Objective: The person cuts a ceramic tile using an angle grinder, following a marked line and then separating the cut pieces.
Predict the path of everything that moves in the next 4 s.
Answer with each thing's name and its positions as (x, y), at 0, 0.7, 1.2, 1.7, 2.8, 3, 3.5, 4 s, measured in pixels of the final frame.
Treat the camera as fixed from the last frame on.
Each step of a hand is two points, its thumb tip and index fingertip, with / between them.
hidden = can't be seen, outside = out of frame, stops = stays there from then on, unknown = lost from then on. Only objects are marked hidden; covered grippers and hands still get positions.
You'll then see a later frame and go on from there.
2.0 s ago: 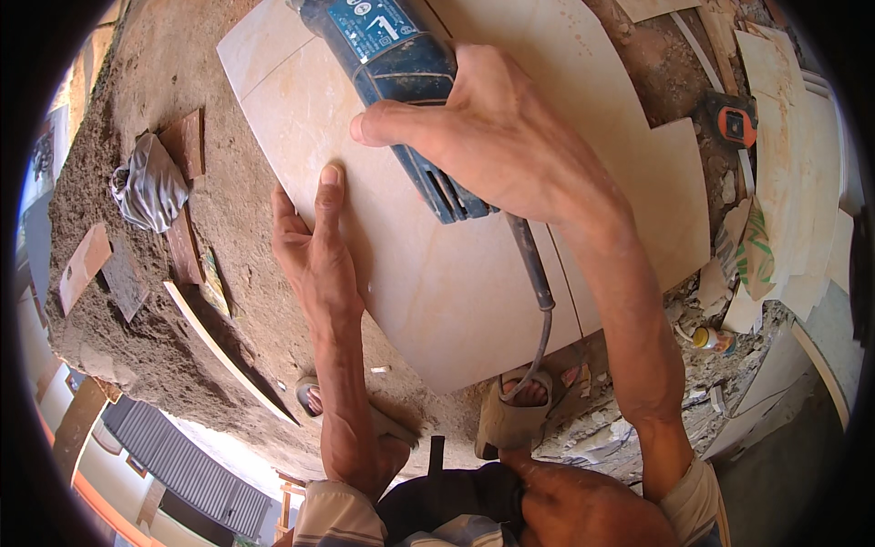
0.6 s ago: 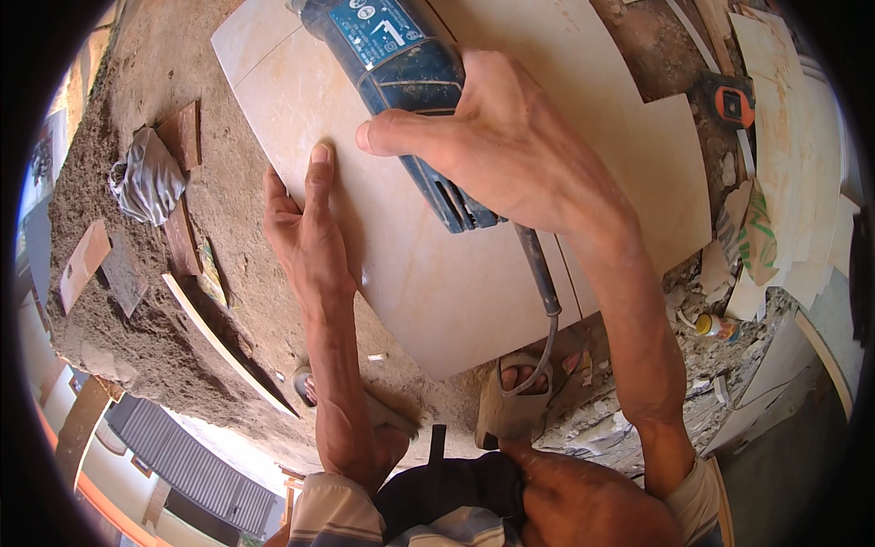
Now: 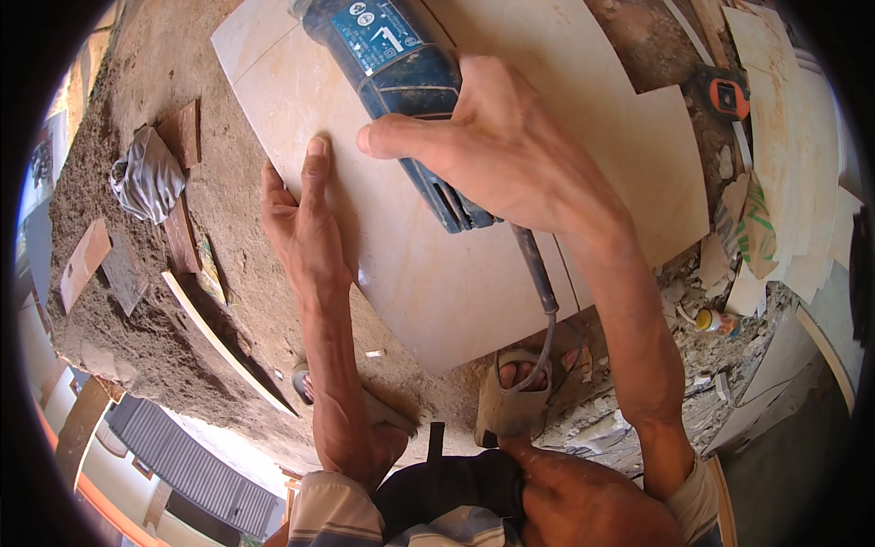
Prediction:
blue angle grinder: (403, 83) (411, 96) (416, 106) (423, 115) (438, 135) (439, 131) (445, 145) (449, 156)
large rectangular beige tile: (380, 191) (382, 189) (382, 192) (376, 188) (378, 176) stops
right hand: (380, 142)/(451, 166) (401, 157)/(462, 184) (405, 164)/(466, 191) (413, 178)/(468, 200) (430, 204)/(475, 223) (432, 203)/(477, 222) (439, 217)/(484, 235) (443, 225)/(486, 241)

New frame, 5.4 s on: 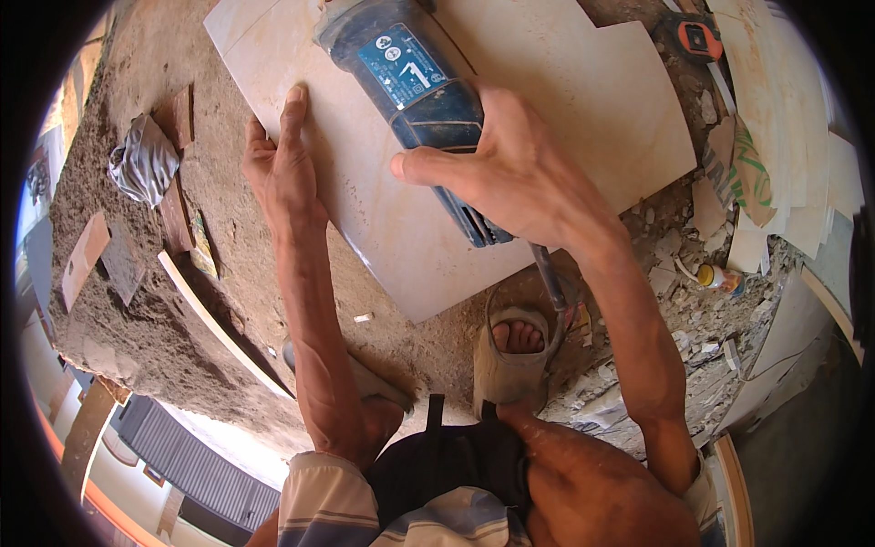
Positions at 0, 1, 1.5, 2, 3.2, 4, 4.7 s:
blue angle grinder: (424, 101) (433, 119) (442, 131) (452, 143) (467, 168) (478, 182) (483, 192)
right hand: (416, 170)/(467, 185) (427, 197)/(463, 185) (436, 212)/(470, 183) (445, 226)/(480, 195) (451, 247)/(489, 222) (458, 266)/(498, 229) (466, 277)/(501, 231)

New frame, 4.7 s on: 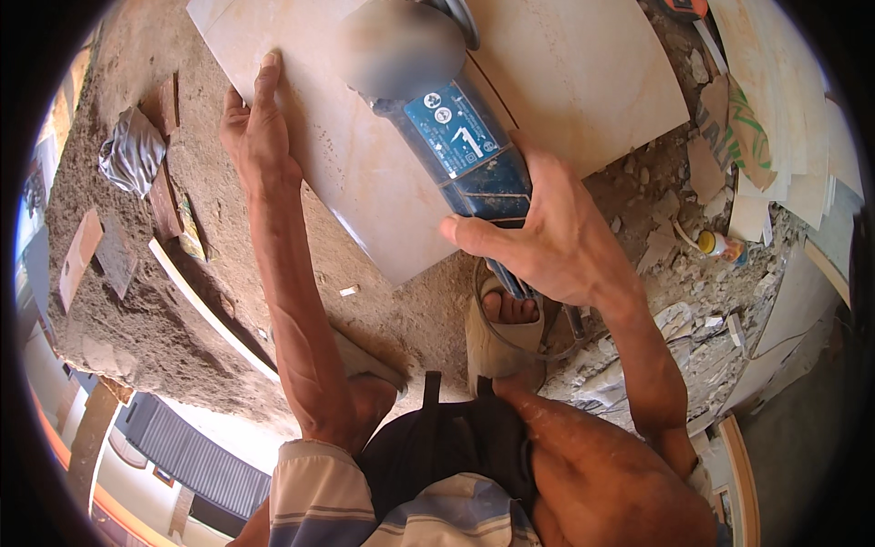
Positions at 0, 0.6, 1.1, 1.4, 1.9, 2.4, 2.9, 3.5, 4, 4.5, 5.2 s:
blue angle grinder: (458, 141) (467, 150) (472, 156) (477, 163) (483, 174) (489, 183) (494, 192) (503, 207) (514, 225) (513, 225) (519, 234)
right hand: (442, 228)/(482, 184) (452, 240)/(489, 193) (466, 247)/(494, 191) (471, 257)/(497, 195) (479, 265)/(503, 200) (488, 272)/(508, 208) (493, 278)/(513, 213) (499, 288)/(519, 232) (510, 309)/(529, 247) (509, 308)/(529, 243) (516, 316)/(535, 254)

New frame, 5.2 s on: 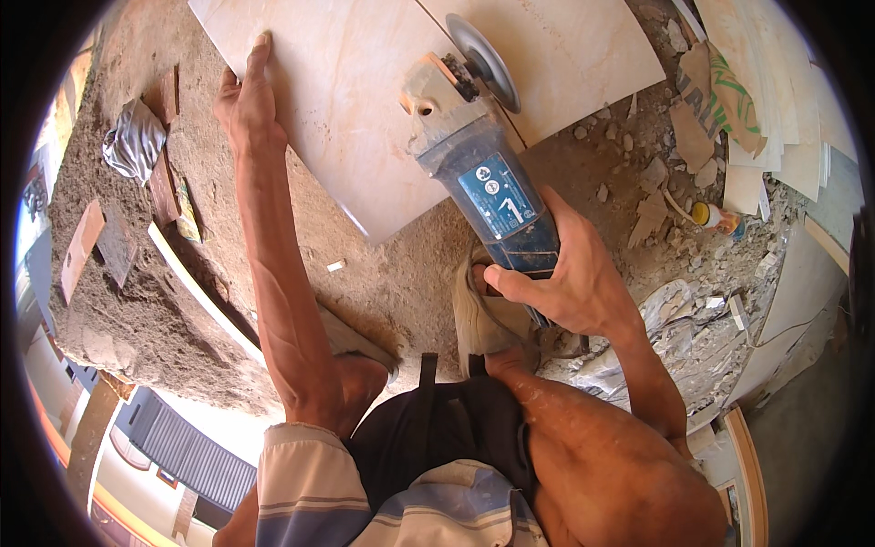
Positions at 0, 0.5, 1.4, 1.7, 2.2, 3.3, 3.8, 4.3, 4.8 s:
blue angle grinder: (494, 191) (498, 195) (504, 206) (513, 221) (528, 250) (514, 221) (521, 236) (519, 226) (522, 234)
right hand: (493, 272)/(512, 214) (497, 275)/(518, 221) (502, 284)/(523, 232) (510, 299)/(531, 241) (524, 322)/(547, 260) (511, 300)/(529, 242) (521, 310)/(541, 251) (514, 307)/(532, 242) (520, 311)/(540, 251)

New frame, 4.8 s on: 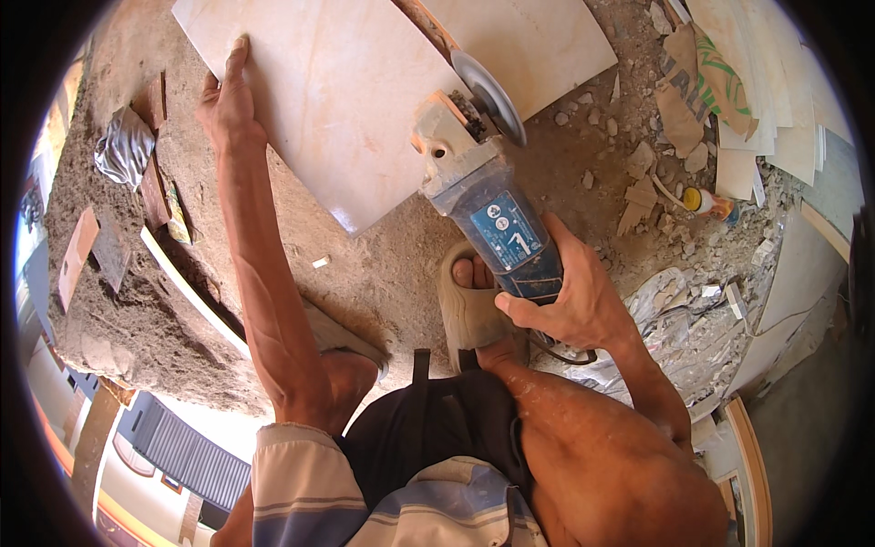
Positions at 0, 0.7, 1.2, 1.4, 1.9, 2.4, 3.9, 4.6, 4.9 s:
blue angle grinder: (502, 223) (560, 169) (763, 60) (790, 90) hidden hidden outside outside outside
large rectangular beige tile: (331, 72) (300, 40) (300, 40) (300, 40) (300, 40) (300, 40) (317, 41) stops
notched beige tile piece: (525, 26) (525, 26) outside outside outside outside stops
left hand: (246, 40)/(238, 49) (240, 30)/(222, 32) outside outside (622, 8)/outside outside (223, 23)/(216, 61) outside/(237, 32) outside/(239, 28)
right hand: (501, 302)/(522, 240) (547, 307)/(571, 215) (750, 183)/(733, 117) (776, 203)/(755, 153) (835, 214)/(797, 141) (806, 190)/(773, 130) (344, 57)/(396, 21) (330, 21)/outside (329, 15)/outside

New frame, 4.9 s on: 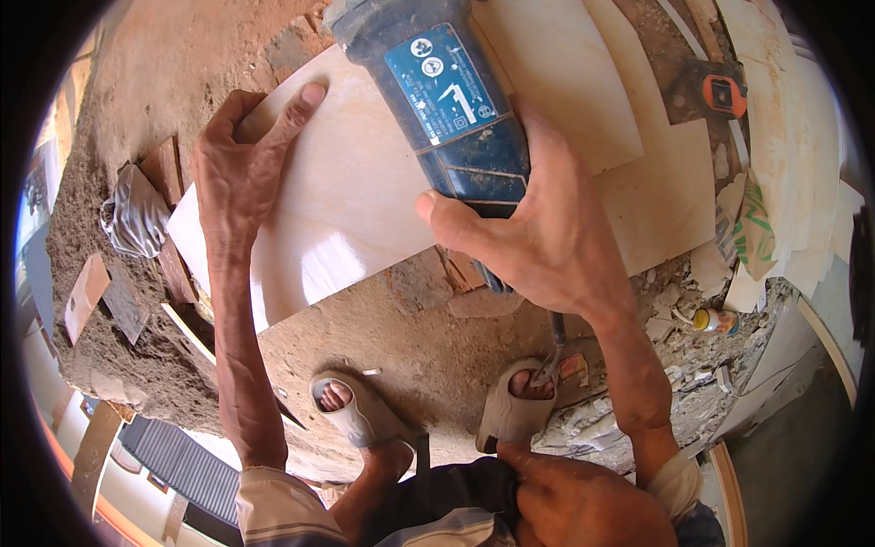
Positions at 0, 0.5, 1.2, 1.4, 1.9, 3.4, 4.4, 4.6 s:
blue angle grinder: (443, 96) (439, 87) (437, 85) (437, 84) (440, 83) (454, 109) (467, 135) (470, 142)
right hand: (430, 203)/(469, 142) (424, 195)/(464, 138) (421, 192)/(461, 137) (420, 191)/(461, 136) (419, 189)/(462, 133) (440, 222)/(474, 161) (453, 249)/(485, 184) (455, 253)/(488, 188)

